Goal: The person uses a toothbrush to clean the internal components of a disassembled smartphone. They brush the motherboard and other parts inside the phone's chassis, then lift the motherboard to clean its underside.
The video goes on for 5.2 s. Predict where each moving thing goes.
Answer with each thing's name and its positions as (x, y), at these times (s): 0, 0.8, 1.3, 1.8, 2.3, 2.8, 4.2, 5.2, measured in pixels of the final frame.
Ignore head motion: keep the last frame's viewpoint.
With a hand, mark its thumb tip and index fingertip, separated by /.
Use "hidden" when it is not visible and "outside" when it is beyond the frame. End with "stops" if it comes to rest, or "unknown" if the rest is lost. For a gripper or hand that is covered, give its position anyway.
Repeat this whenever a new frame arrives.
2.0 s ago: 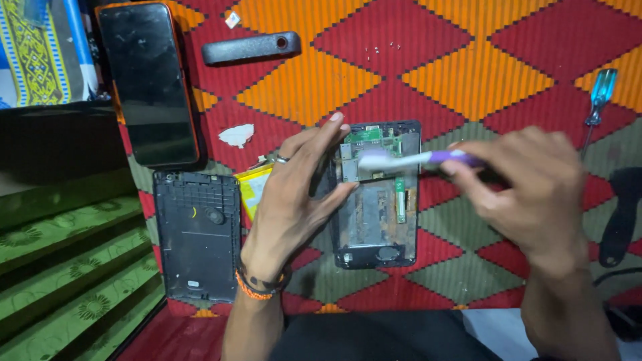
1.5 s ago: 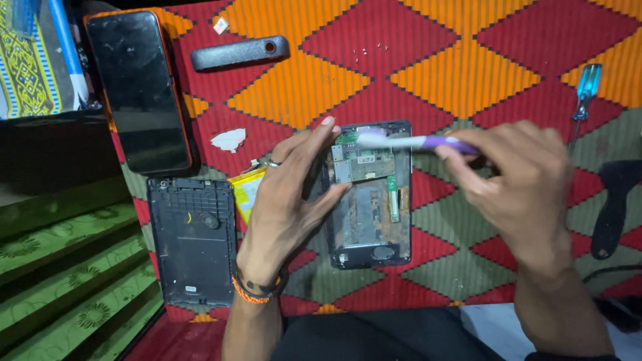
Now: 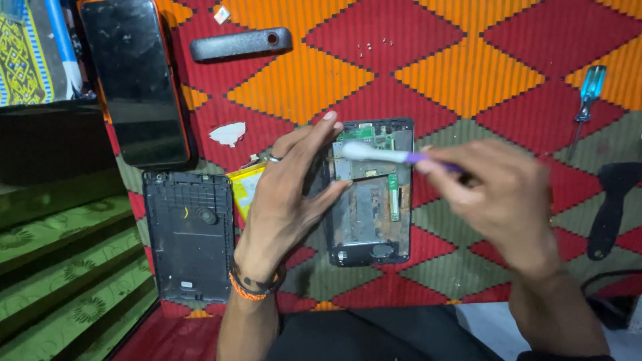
purple and white toothbrush: (411, 158) (425, 151) (423, 148) (422, 145) (434, 138) (420, 144) (421, 137) (415, 139)
right hand: (428, 163)/(433, 152) (442, 160)/(450, 145) (442, 160)/(452, 144) (439, 157)/(452, 142) (449, 148)/(461, 130) (430, 155)/(441, 136) (434, 145)/(446, 128) (427, 149)/(439, 134)

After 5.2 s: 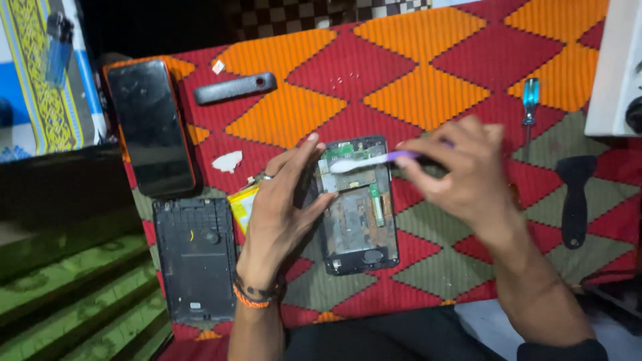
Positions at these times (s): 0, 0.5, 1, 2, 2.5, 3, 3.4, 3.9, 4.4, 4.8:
purple and white toothbrush: (389, 157) (381, 163) (379, 160) (401, 154) (403, 157) (397, 155) (401, 156) (385, 166) (369, 179) (372, 178)
right hand: (401, 165)/(408, 151) (394, 169)/(398, 155) (393, 168)/(397, 153) (413, 162)/(424, 150) (416, 164)/(427, 152) (410, 164)/(423, 151) (413, 165)/(423, 152) (396, 171)/(407, 161) (381, 189)/(387, 174) (383, 185)/(390, 173)

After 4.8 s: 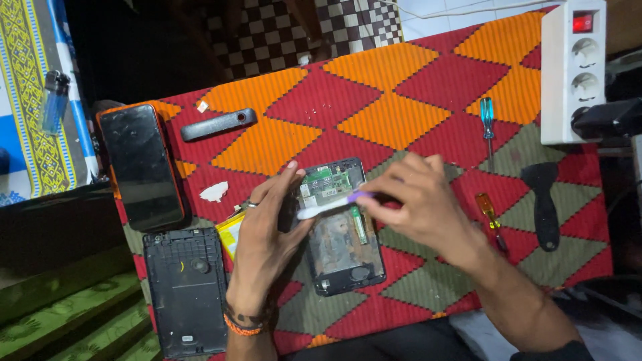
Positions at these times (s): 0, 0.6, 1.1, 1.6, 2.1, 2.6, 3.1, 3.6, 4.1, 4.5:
purple and white toothbrush: (351, 199) (361, 187) (375, 178) (377, 178) (368, 187) (361, 195) (359, 198) (355, 195) (360, 190) (357, 189)
right hand: (362, 205)/(367, 193) (374, 192)/(380, 181) (387, 186)/(394, 172) (387, 186)/(397, 173) (380, 193)/(389, 183) (374, 201)/(379, 188) (373, 206)/(378, 193) (369, 202)/(373, 189) (373, 196)/(381, 185) (372, 193)/(380, 183)

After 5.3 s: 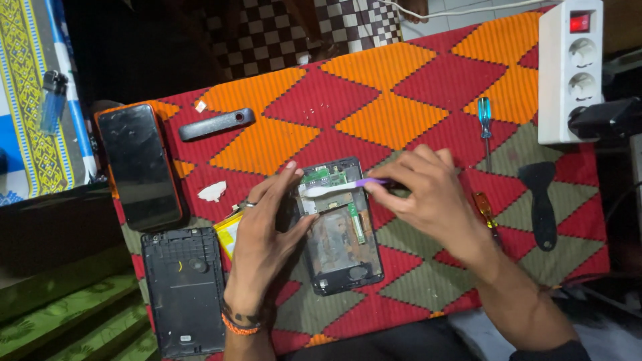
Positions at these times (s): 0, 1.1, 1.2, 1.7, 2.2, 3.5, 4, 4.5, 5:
purple and white toothbrush: (357, 183) (362, 185) (375, 174) (375, 172) (375, 171) (363, 180) (364, 178) (370, 175) (372, 170)
right hand: (371, 189)/(376, 179) (373, 191)/(376, 180) (388, 181)/(394, 170) (388, 178)/(396, 167) (388, 176)/(397, 167) (374, 188)/(380, 176) (376, 184)/(382, 173) (382, 180)/(389, 170) (383, 178)/(392, 163)

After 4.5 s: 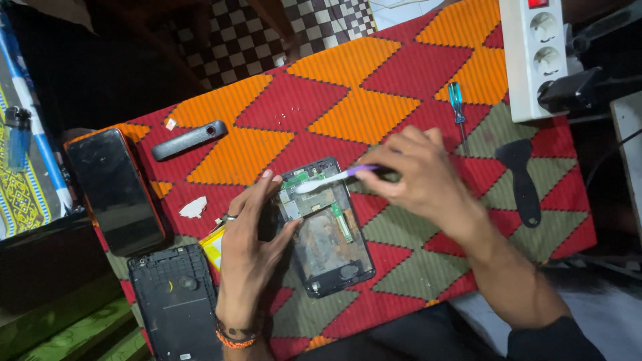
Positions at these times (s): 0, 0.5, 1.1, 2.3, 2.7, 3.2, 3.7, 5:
purple and white toothbrush: (349, 173) (351, 169) (349, 168) (340, 177) (340, 177) (344, 173) (339, 176) (334, 186)
left hand: (300, 223)/(267, 169) (300, 223)/(268, 171) (300, 224)/(267, 174) (297, 226)/(273, 184) (298, 226)/(276, 184) (298, 226)/(276, 184) (298, 227)/(276, 182) (299, 225)/(275, 176)
right hand: (361, 178)/(367, 166) (362, 175)/(370, 160) (362, 173)/(365, 158) (353, 182)/(355, 167) (352, 182)/(354, 168) (358, 177)/(359, 163) (349, 182)/(353, 169) (346, 191)/(348, 179)

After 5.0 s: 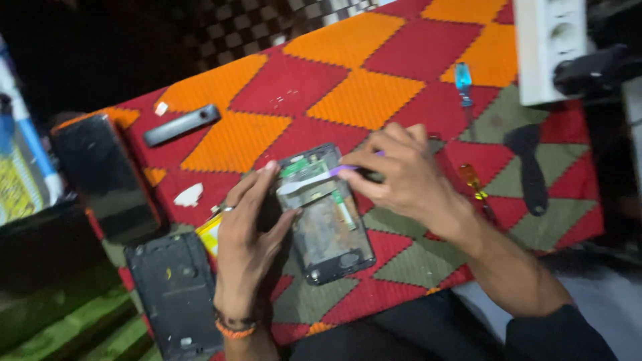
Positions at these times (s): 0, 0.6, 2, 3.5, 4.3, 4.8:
purple and white toothbrush: (332, 173) (351, 156) (346, 167) (334, 176) (343, 178) (355, 184)
right hand: (344, 178)/(347, 166) (364, 161)/(372, 147) (361, 177)/(363, 162) (345, 184)/(348, 168) (356, 184)/(361, 168) (368, 191)/(373, 175)

